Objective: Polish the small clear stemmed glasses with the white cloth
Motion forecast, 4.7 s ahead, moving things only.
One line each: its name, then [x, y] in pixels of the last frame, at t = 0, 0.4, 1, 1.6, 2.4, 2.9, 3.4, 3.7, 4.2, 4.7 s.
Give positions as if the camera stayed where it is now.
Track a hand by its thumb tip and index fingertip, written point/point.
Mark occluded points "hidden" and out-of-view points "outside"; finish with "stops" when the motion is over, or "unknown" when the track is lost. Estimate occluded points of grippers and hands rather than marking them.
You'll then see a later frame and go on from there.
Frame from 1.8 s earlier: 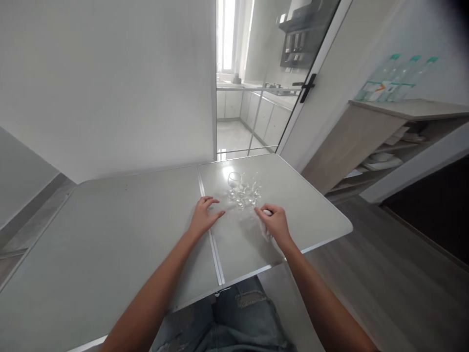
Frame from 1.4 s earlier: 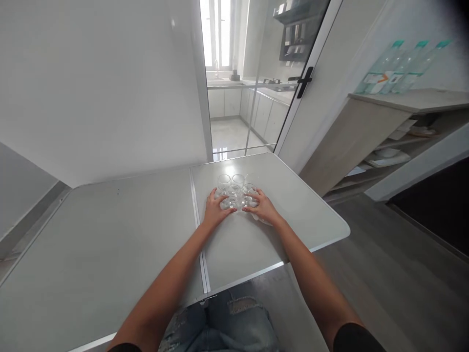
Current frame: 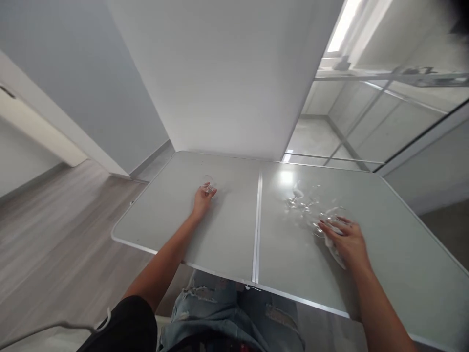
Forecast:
white cloth: [333, 248] [329, 266] [212, 209] [248, 225] [321, 233] [323, 232] [285, 236] [205, 225] [200, 218] [299, 234]
small clear stemmed glass: [210, 186] [191, 184] [190, 184] [190, 184] [190, 184] [190, 184] [190, 184] [190, 184] hidden hidden
small clear stemmed glass: [330, 222] [332, 237] [204, 187] [202, 186] [202, 186] [202, 186] [202, 186] [202, 186] hidden hidden
small clear stemmed glass: [295, 200] [295, 200] [295, 200] [295, 200] [300, 191] [274, 193] [179, 200] [181, 194] stops
small clear stemmed glass: [326, 209] [326, 209] [326, 209] [326, 209] [338, 207] [338, 207] [293, 213] [204, 204] [197, 196] [197, 200]
left hand: [216, 188]/[215, 192] [198, 185]/[195, 183] [201, 209]/[203, 213] [201, 204]/[204, 207] [299, 204]/[297, 197] [278, 206]/[277, 208] [189, 206]/[191, 207] [187, 202]/[189, 206] [188, 203]/[189, 204] [190, 207]/[188, 219]
right hand: [320, 223]/[324, 222] [320, 234]/[328, 233] [200, 193]/[204, 193] [241, 204]/[243, 205] [327, 212]/[326, 213] [329, 215]/[327, 214] [289, 213]/[290, 209] [204, 212]/[204, 212] [198, 206]/[198, 207] [298, 211]/[314, 209]

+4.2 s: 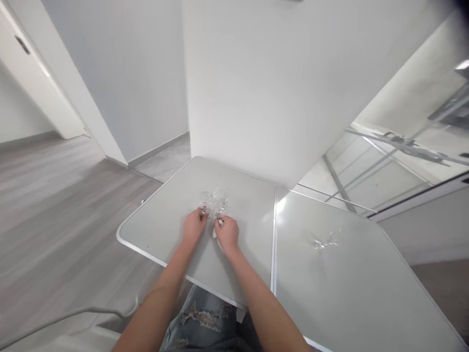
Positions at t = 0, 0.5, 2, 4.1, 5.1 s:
white cloth: [217, 233] [317, 271] [256, 252] hidden [299, 222]
small clear stemmed glass: [325, 240] [328, 241] [239, 215] [247, 216] [266, 214]
left hand: [206, 214]/[205, 214] [209, 218]/[203, 231] [218, 230]/[208, 241] [282, 255]/[285, 253] [264, 217]/[257, 208]
right hand: [217, 220]/[216, 220] [319, 247]/[332, 248] [249, 226]/[253, 233] unknown

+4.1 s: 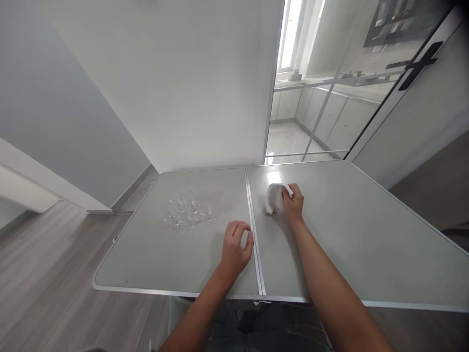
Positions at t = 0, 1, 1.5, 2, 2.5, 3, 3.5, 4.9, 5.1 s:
white cloth: hidden [264, 194] [252, 200] [256, 199] [255, 198] [256, 201] [256, 202] [257, 202] [254, 197]
small clear stemmed glass: [204, 212] [223, 202] [247, 202] stops
left hand: [249, 233]/[251, 230] [229, 205]/[222, 199] [248, 210]/[244, 197] stops

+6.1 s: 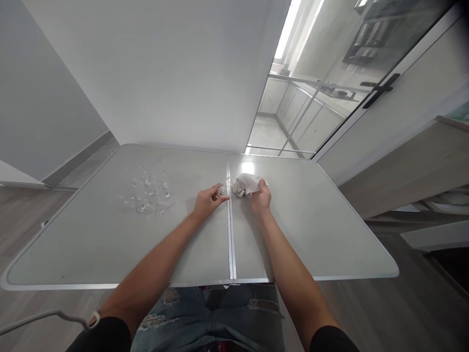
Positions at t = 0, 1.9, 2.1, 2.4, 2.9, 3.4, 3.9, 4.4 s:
white cloth: hidden [224, 188] [225, 186] [226, 185] [238, 178] [227, 190] stops
small clear stemmed glass: [229, 191] [236, 195] [240, 200] [236, 191] [228, 187] [229, 195] [238, 197] [226, 183]
left hand: [229, 199]/[224, 187] [233, 199]/[229, 210] [234, 203]/[233, 215] [233, 196]/[232, 205] [223, 190]/[225, 191] [229, 203]/[226, 204] [233, 202]/[231, 205] [224, 189]/[223, 199]

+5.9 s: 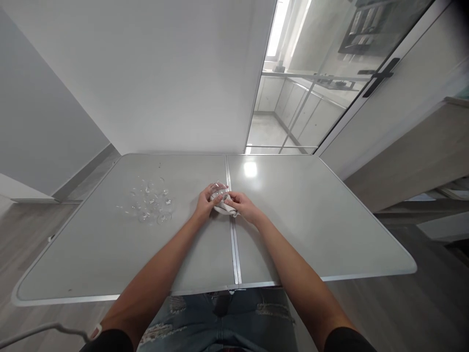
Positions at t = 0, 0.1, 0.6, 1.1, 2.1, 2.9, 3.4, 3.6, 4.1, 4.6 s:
white cloth: [225, 206] [225, 206] [224, 213] [222, 214] [216, 218] [219, 206] [237, 191] [232, 193] stops
small clear stemmed glass: [218, 195] [217, 194] [215, 195] [214, 194] [212, 192] [212, 191] [208, 187] [208, 187] [211, 199] [212, 198]
left hand: [223, 196]/[223, 188] [225, 196]/[222, 189] [222, 194]/[222, 191] [220, 192]/[220, 190] [218, 190]/[218, 188] [218, 192]/[218, 186] [216, 189]/[208, 181] [220, 191]/[210, 182] [227, 196]/[223, 193] [226, 195]/[223, 193]
right hand: [224, 201]/[220, 201] [222, 203]/[221, 201] [225, 201]/[224, 207] [222, 203]/[223, 208] [219, 202]/[221, 206] [231, 190]/[230, 196] [248, 187]/[247, 188] [240, 188]/[238, 188] [234, 198]/[230, 183] [234, 200]/[231, 182]

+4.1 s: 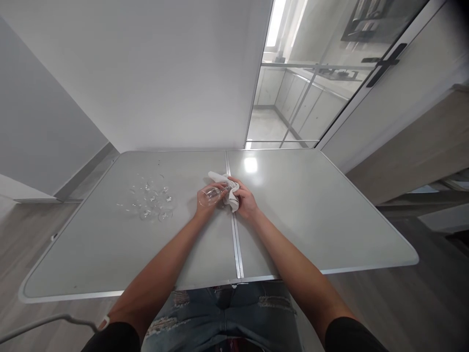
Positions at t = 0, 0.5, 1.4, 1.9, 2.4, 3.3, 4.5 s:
white cloth: [229, 190] [229, 188] [227, 191] [228, 189] [230, 185] [227, 192] [237, 215]
small clear stemmed glass: [211, 196] [212, 194] [207, 193] [205, 191] [210, 194] [208, 192] [209, 186]
left hand: [227, 192]/[223, 190] [226, 191]/[223, 189] [223, 188]/[219, 188] [222, 188]/[218, 188] [225, 191]/[221, 190] [225, 190]/[221, 189] [219, 186]/[214, 186]
right hand: [234, 194]/[230, 179] [235, 196]/[231, 178] [232, 197]/[229, 180] [233, 197]/[229, 179] [235, 195]/[232, 178] [233, 198]/[228, 182] [227, 195]/[229, 198]

